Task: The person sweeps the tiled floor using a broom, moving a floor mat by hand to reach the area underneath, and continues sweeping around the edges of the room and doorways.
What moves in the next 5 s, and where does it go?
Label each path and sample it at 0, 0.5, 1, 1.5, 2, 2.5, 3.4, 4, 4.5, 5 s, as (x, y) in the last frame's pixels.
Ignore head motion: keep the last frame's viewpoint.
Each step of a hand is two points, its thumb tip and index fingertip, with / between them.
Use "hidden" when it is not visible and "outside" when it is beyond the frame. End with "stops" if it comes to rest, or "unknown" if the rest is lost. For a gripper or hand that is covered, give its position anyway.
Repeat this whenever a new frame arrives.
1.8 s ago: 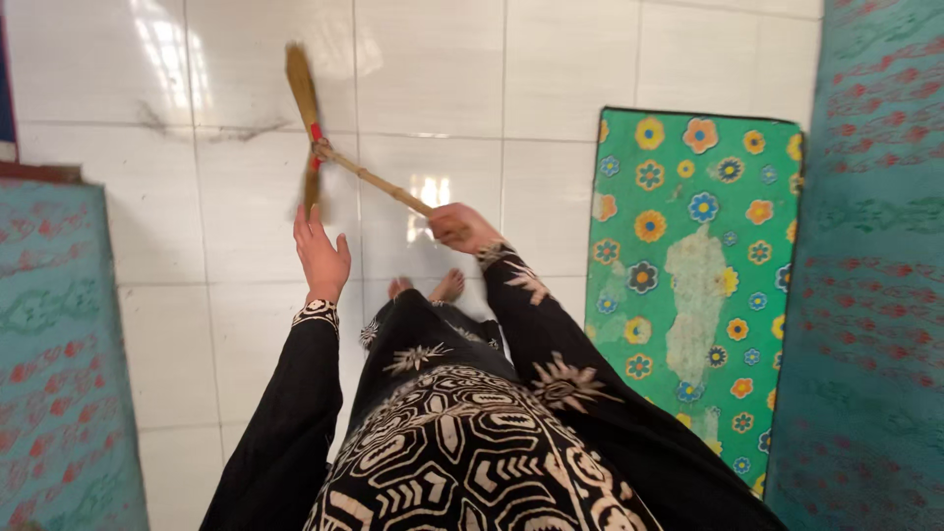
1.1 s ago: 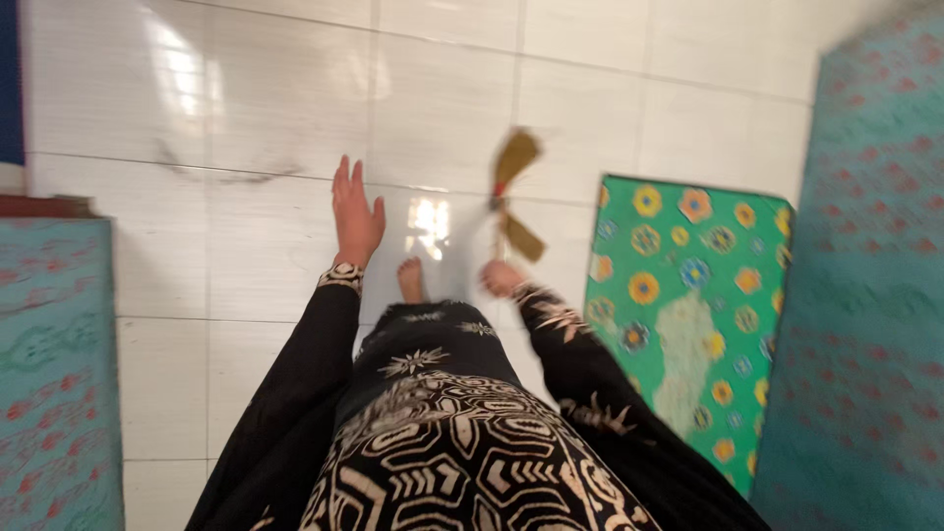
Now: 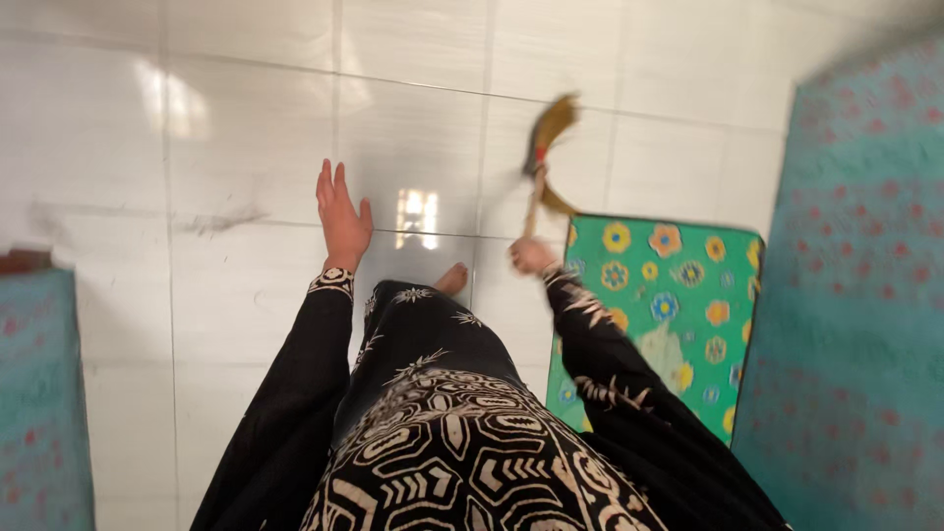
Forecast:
straw broom with bamboo handle: (540, 174) (245, 166) (436, 193) (118, 315) (459, 134) (302, 171) (382, 54) outside outside outside
left hand: (365, 204)/(340, 167) (291, 268)/(251, 247) (228, 308)/(185, 289) (185, 353)/(135, 342) (281, 234)/(244, 203) (247, 237)/(196, 216) (217, 129)/(161, 97) (168, 89)/(103, 59) (160, 22)/outside (124, 72)/(51, 61)
right hand: (510, 253)/(514, 257) (390, 217)/(392, 224) (428, 293)/(432, 293) (262, 317)/(268, 319) (472, 265)/(475, 273) (353, 229)/(359, 236) (377, 143)/(379, 139) (310, 64)/(329, 76) (347, 18)/(348, 8) outside

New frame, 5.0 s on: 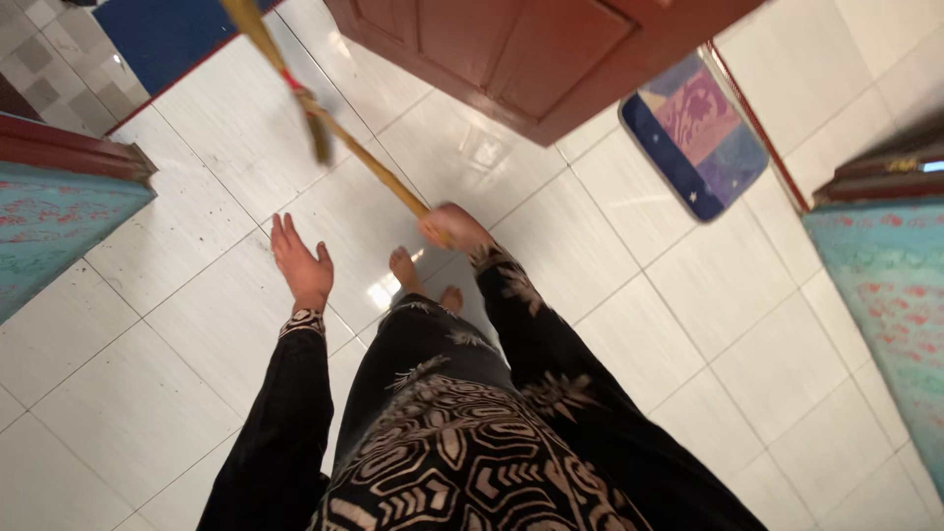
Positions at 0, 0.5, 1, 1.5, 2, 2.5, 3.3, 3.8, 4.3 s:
straw broom with bamboo handle: (319, 114) (426, 148) (187, 50) (272, 71) (67, 32) (366, 314) (289, 171) (517, 375) (391, 253)
left hand: (323, 245)/(287, 214) (312, 184)/(271, 148) (214, 164)/(159, 138) (196, 200)/(138, 200) (281, 232)/(243, 258) (400, 301)/(380, 337) (468, 305)/(456, 342) (543, 320)/(547, 358) (569, 292)/(577, 329)
right hand: (422, 227)/(433, 235) (417, 222)/(421, 227) (336, 109)/(348, 107) (308, 127)/(316, 130) (255, 104)/(258, 99) (408, 226)/(411, 222) (418, 182)/(425, 176) (506, 271)/(496, 259) (369, 168)/(368, 167)

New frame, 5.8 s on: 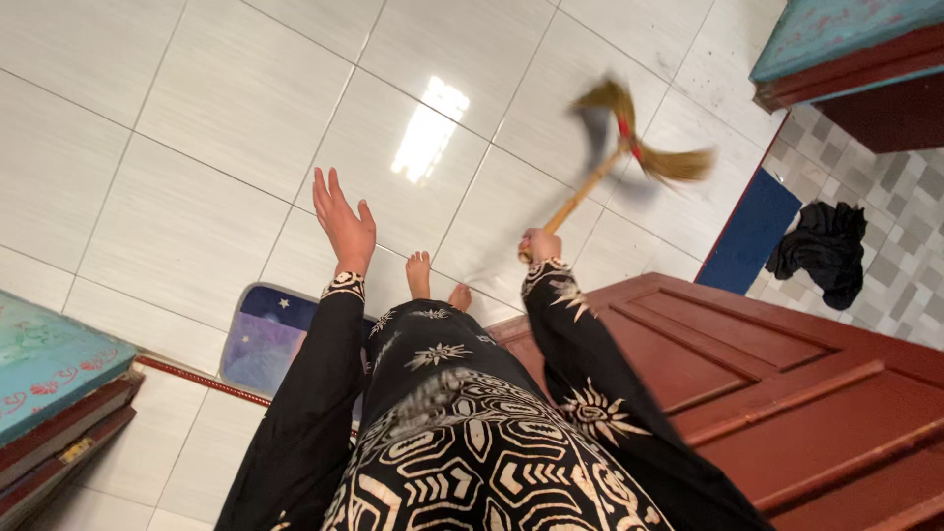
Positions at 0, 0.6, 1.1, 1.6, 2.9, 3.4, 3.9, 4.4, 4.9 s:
straw broom with bamboo handle: (612, 156) (491, 207) (653, 216) (442, 209) (402, 125) (638, 118) outside outside outside
left hand: (362, 204)/(331, 170) (408, 224)/(387, 187) (410, 231)/(391, 194) (407, 228)/(398, 188) (378, 142)/(360, 95) (394, 98)/(373, 48) outside outside outside
right hand: (523, 226)/(527, 228) (544, 252)/(550, 255) (572, 269)/(576, 275) (513, 291)/(510, 293) (467, 171)/(462, 172) (566, 156)/(569, 158) (429, 37)/(442, 42) outside outside

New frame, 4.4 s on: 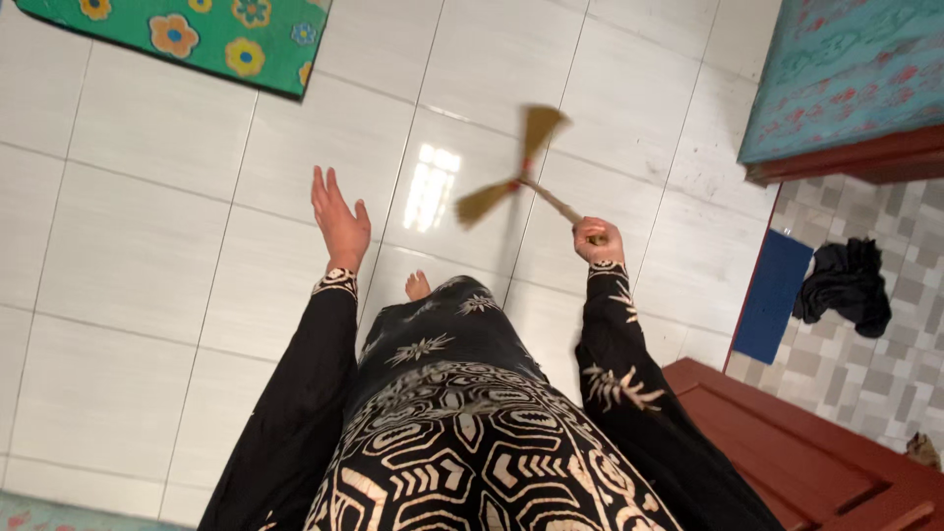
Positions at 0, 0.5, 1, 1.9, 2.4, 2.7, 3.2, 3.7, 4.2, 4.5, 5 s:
straw broom with bamboo handle: (531, 184) (463, 63) (498, 19) outside outside outside outside outside outside outside outside
left hand: (359, 203)/(329, 169) (332, 128)/(298, 90) (365, 19)/outside outside outside outside outside outside outside outside outside
right hand: (591, 217)/(590, 218) (481, 148)/(492, 153) (569, 77)/(579, 83) outside outside outside outside outside outside outside outside

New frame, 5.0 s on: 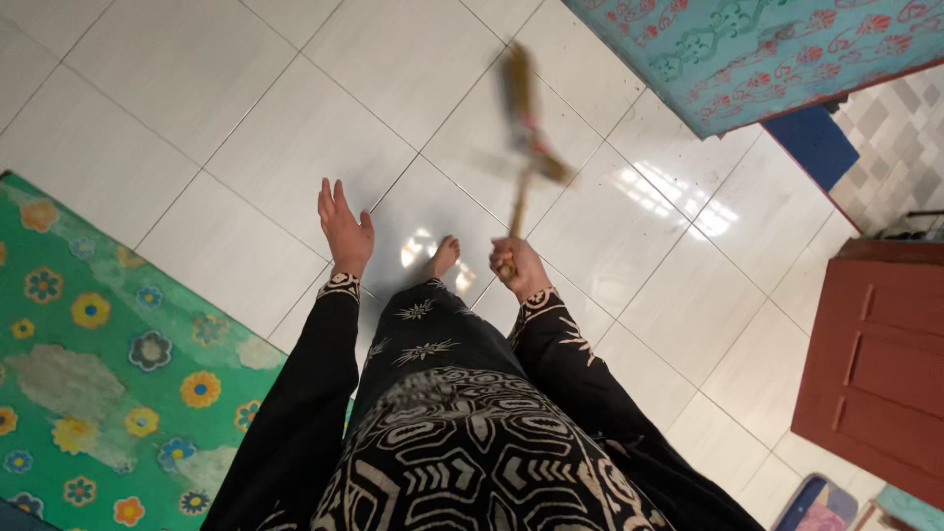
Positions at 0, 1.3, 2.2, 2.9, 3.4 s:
straw broom with bamboo handle: (528, 165) outside (577, 38) outside (608, 17)
left hand: (365, 216)/(338, 184) (378, 35)/outside outside outside outside
right hand: (502, 241)/(505, 245) (483, 98)/(489, 107) (509, 60)/(509, 61) outside (521, 8)/(515, 11)

